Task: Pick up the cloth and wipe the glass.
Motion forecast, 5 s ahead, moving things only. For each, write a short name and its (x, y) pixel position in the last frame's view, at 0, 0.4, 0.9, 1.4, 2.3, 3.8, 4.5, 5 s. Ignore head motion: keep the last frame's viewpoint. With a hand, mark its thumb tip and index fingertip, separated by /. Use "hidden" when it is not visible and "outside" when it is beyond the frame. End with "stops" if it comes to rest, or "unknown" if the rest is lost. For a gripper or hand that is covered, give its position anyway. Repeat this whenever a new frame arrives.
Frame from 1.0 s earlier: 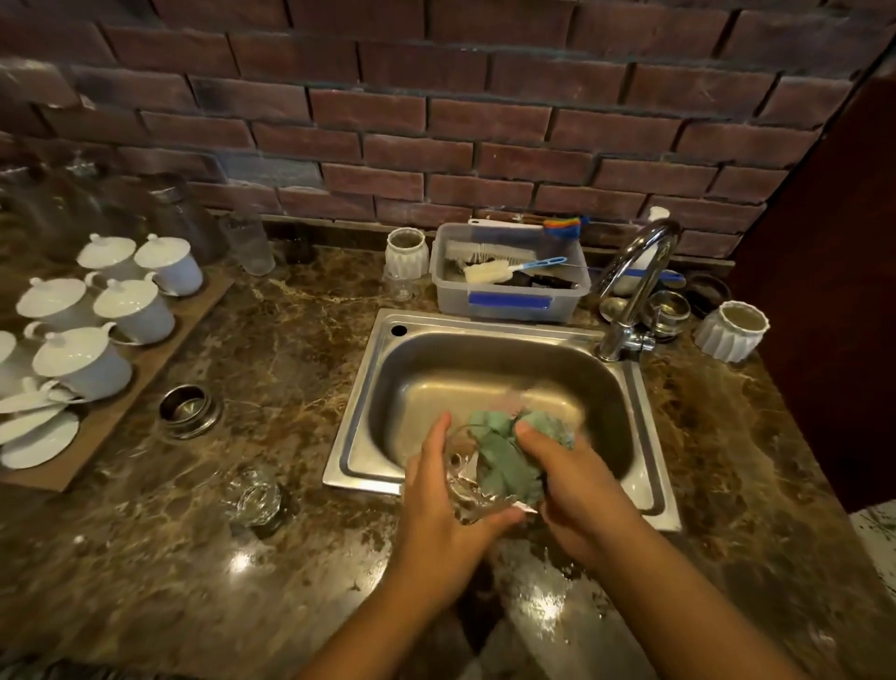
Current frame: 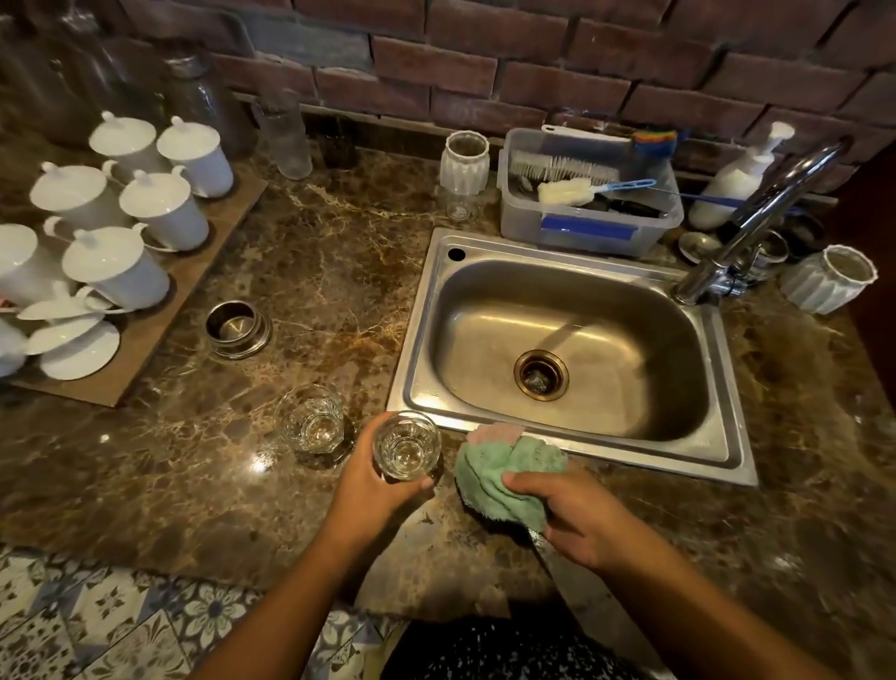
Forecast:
green cloth: (504, 477) (540, 459) (628, 484) (617, 511) (615, 522) (589, 541) hidden hidden
small clear drinking glass: (407, 447) (413, 450) (411, 452) (411, 452) (411, 452) (386, 449) (263, 439) outside
small clear drinking glass: (316, 423) (316, 423) (316, 423) (316, 423) (316, 423) (342, 426) (196, 441) outside
left hand: (430, 488)/(404, 422) (477, 484)/(462, 446) (585, 480)/(568, 510) (606, 503)/(595, 493) (596, 535)/(593, 491) (319, 452)/(345, 389) (185, 479)/(177, 400) outside
right hand: (500, 488)/(491, 460) (534, 487)/(528, 462) (631, 473)/(605, 449) (636, 513)/(609, 486) (634, 560)/(630, 515) (367, 474)/(381, 406) (239, 483)/(247, 394) outside

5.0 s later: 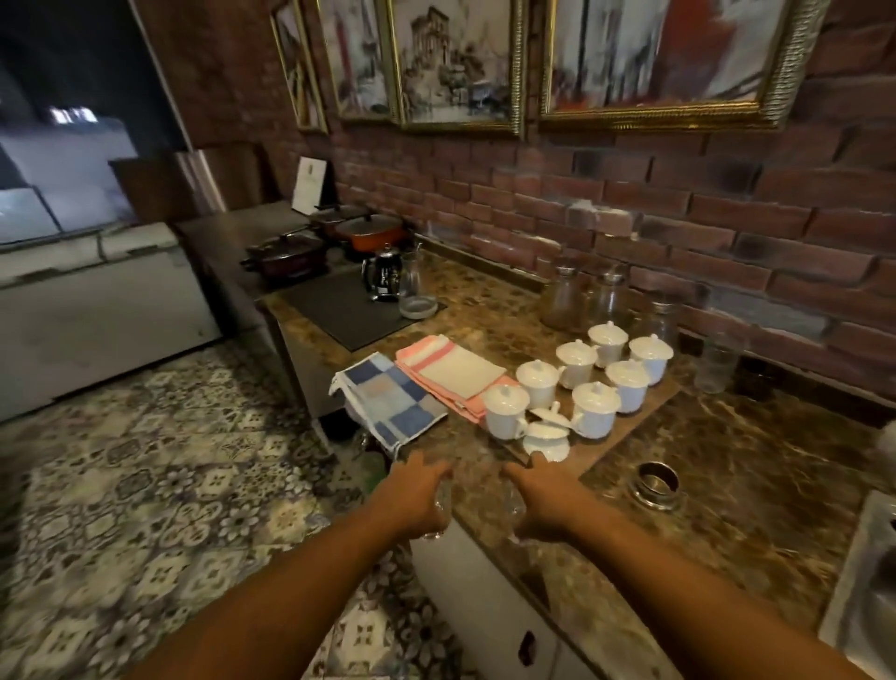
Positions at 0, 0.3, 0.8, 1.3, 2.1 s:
small clear drinking glass: (514, 508) (454, 481) (446, 472) (486, 463) (502, 467)
small clear drinking glass: (440, 505) (380, 463) (382, 438) (438, 426) (468, 432)
left hand: (452, 519)/(452, 473) (389, 476)/(398, 437) (385, 455)/(404, 426) (446, 435)/(464, 411) (462, 447)/(489, 426)
right hand: (511, 527)/(500, 470) (444, 498)/(445, 449) (425, 482)/(441, 438) (468, 463)/(487, 430) (484, 464)/(505, 439)

